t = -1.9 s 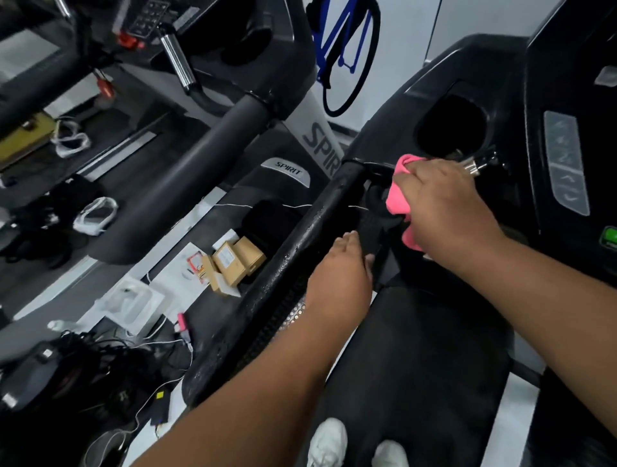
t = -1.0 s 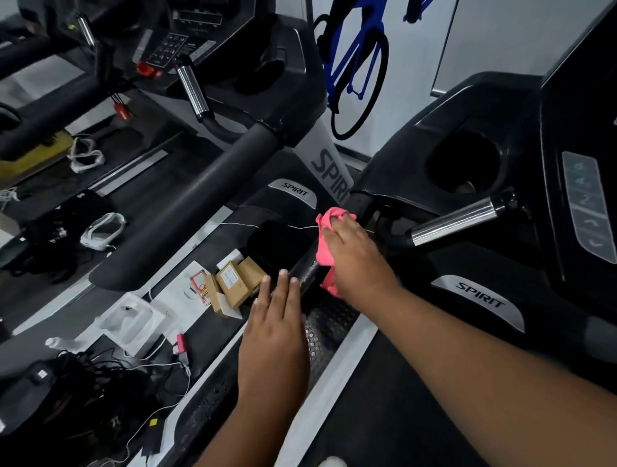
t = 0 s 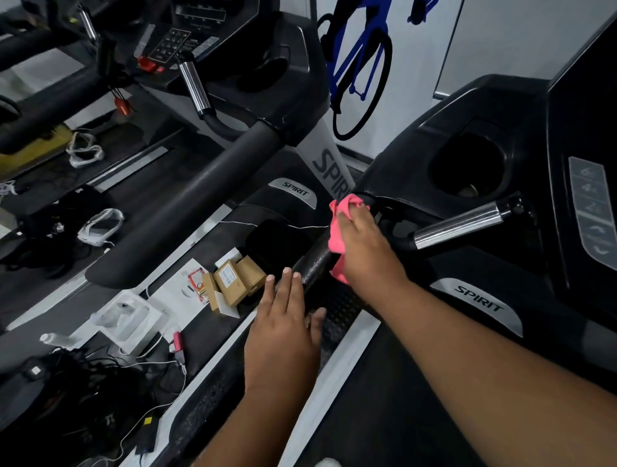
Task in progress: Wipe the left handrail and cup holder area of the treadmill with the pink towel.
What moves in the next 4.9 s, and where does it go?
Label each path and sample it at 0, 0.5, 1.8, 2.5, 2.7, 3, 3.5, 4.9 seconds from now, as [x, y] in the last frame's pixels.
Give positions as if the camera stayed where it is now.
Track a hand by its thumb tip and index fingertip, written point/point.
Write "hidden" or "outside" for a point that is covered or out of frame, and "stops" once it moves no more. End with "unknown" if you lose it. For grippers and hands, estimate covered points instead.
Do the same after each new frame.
pink towel: [340, 234] [335, 237] [305, 276] [302, 286] [283, 304] [304, 274] [334, 268] [299, 314]
left hand: [318, 307]/[294, 277] [306, 319]/[285, 285] [290, 328]/[267, 296] [284, 348]/[254, 317] [279, 350]/[250, 320] [299, 339]/[264, 304] [339, 290]/[333, 233] [290, 327]/[289, 283]
right hand: [335, 271]/[342, 211] [330, 276]/[335, 218] [314, 286]/[302, 259] [317, 311]/[301, 278] [297, 309]/[279, 283] [305, 289]/[302, 250] [396, 238]/[380, 221] [425, 246]/[444, 212]

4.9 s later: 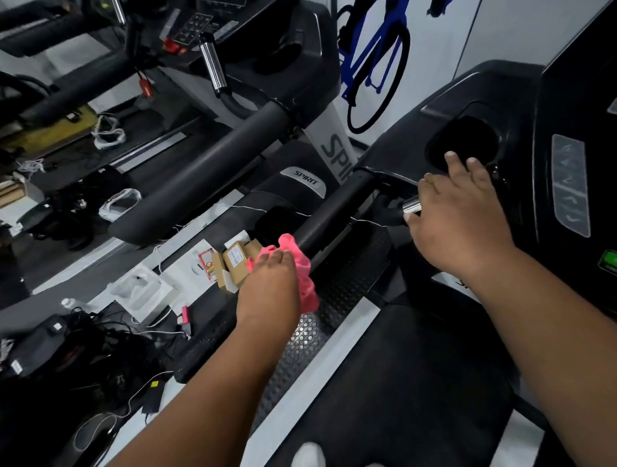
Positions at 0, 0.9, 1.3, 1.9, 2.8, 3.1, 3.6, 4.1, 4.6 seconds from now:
pink towel: [294, 270] [288, 284] [306, 274] [294, 286] [268, 302] [260, 321] [268, 312] [265, 314] [268, 307]
left hand: [285, 279]/[287, 242] [282, 280]/[281, 249] [300, 252]/[296, 246] [288, 262]/[282, 263] [264, 317]/[260, 294] [253, 302]/[247, 292] [252, 300]/[253, 283] [258, 295]/[251, 291] [264, 298]/[255, 287]
right hand: [410, 210]/[432, 181] [406, 218]/[434, 184] [404, 218]/[435, 183] [402, 217]/[434, 179] [400, 217]/[432, 176] [402, 219]/[435, 179] [402, 219]/[435, 179] [398, 219]/[434, 183] [403, 219]/[435, 181]

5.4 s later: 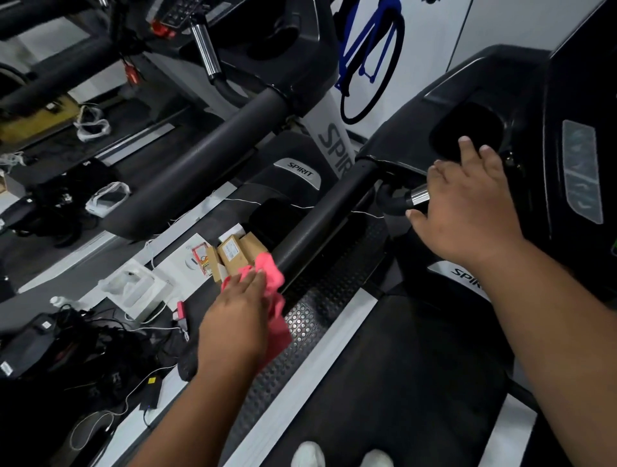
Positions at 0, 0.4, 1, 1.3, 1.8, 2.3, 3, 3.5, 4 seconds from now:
pink towel: [270, 303] [257, 318] [280, 298] [238, 342] [226, 356] [230, 357] [228, 335] [231, 340] [237, 347]
left hand: [271, 302]/[259, 276] [262, 325]/[246, 301] [271, 281]/[268, 272] [242, 345]/[232, 329] [230, 362]/[220, 342] [216, 328]/[214, 325] [237, 345]/[226, 326] [236, 338]/[225, 337] [220, 302]/[220, 309]
right hand: [410, 207]/[442, 168] [409, 207]/[442, 166] [377, 200]/[392, 165] [319, 244]/[304, 209] [319, 253]/[304, 217] stops

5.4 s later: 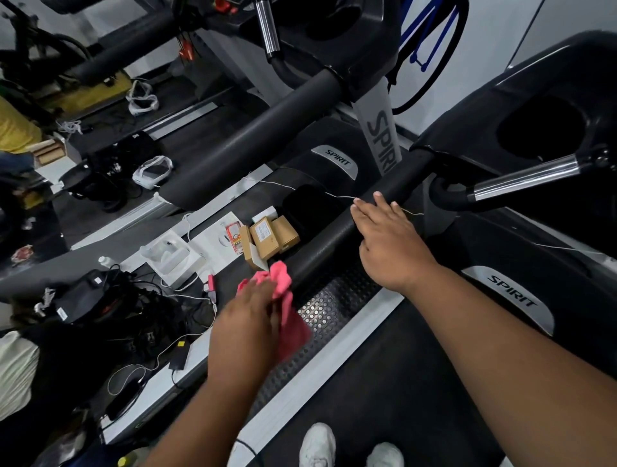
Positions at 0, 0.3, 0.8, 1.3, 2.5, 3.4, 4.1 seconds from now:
pink towel: [283, 308] [265, 333] [276, 321] [292, 310] [281, 315] [271, 320] [280, 297]
left hand: [280, 300]/[276, 288] [250, 292]/[250, 294] [261, 273]/[261, 280] [281, 261]/[277, 269] [275, 262]/[266, 276] [264, 319]/[265, 300] [273, 241]/[281, 249]
right hand: [365, 236]/[355, 200] [365, 237]/[356, 201] [365, 238]/[355, 201] [365, 238]/[355, 201] [366, 237]/[355, 204] [365, 235]/[355, 201] [353, 227]/[356, 193]

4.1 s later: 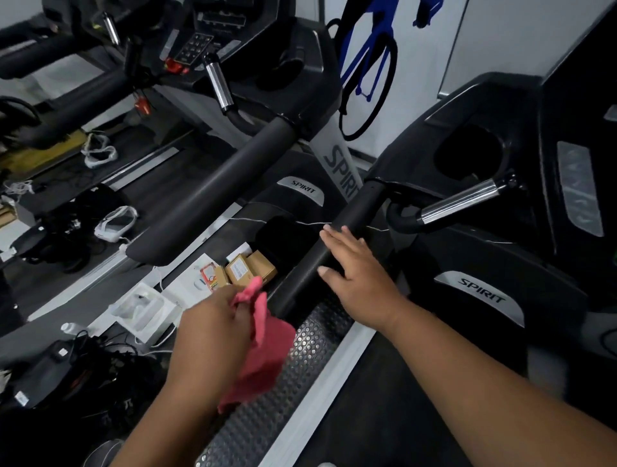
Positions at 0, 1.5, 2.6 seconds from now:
pink towel: [260, 345] outside outside
left hand: [247, 291]/[256, 296] outside outside

